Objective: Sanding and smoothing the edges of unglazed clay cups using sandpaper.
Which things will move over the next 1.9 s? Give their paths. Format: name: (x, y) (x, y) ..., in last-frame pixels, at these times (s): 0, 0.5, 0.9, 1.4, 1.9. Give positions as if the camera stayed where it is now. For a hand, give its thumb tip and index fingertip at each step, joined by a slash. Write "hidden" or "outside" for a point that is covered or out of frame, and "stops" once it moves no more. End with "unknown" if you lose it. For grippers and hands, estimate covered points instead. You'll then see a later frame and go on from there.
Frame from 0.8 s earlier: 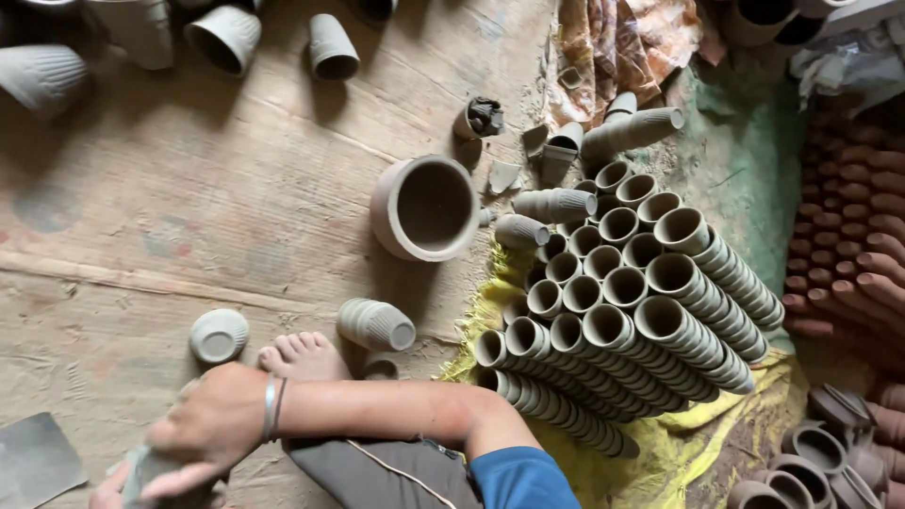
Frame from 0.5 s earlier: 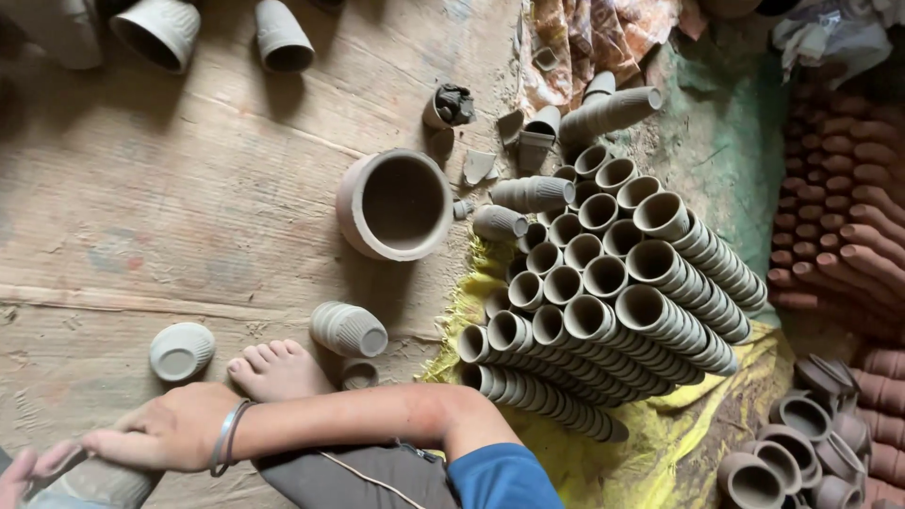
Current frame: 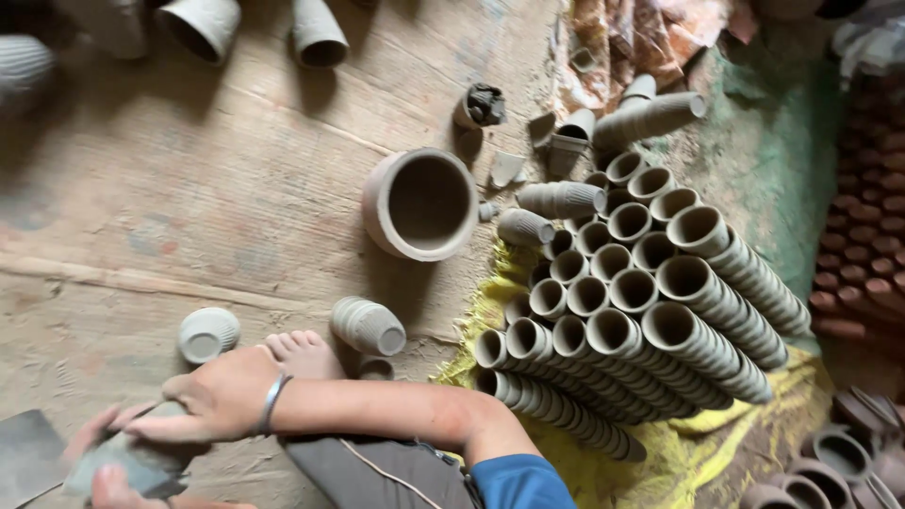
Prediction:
ribbed grey clay cup: (170, 441) (181, 444) (155, 426) (230, 384) (162, 397)
curled grey sandpaper piece: (120, 468) (141, 486) (105, 466) (130, 462) (167, 412)
left hand: (159, 470)/(113, 432) (91, 470)/(69, 410) (139, 455)/(109, 412) (125, 455)/(91, 414) (108, 396)/(146, 360)
right hand: (139, 433)/(172, 417) (159, 417)/(174, 423) (143, 400)/(163, 391) (198, 347)/(211, 365) (148, 403)/(159, 372)

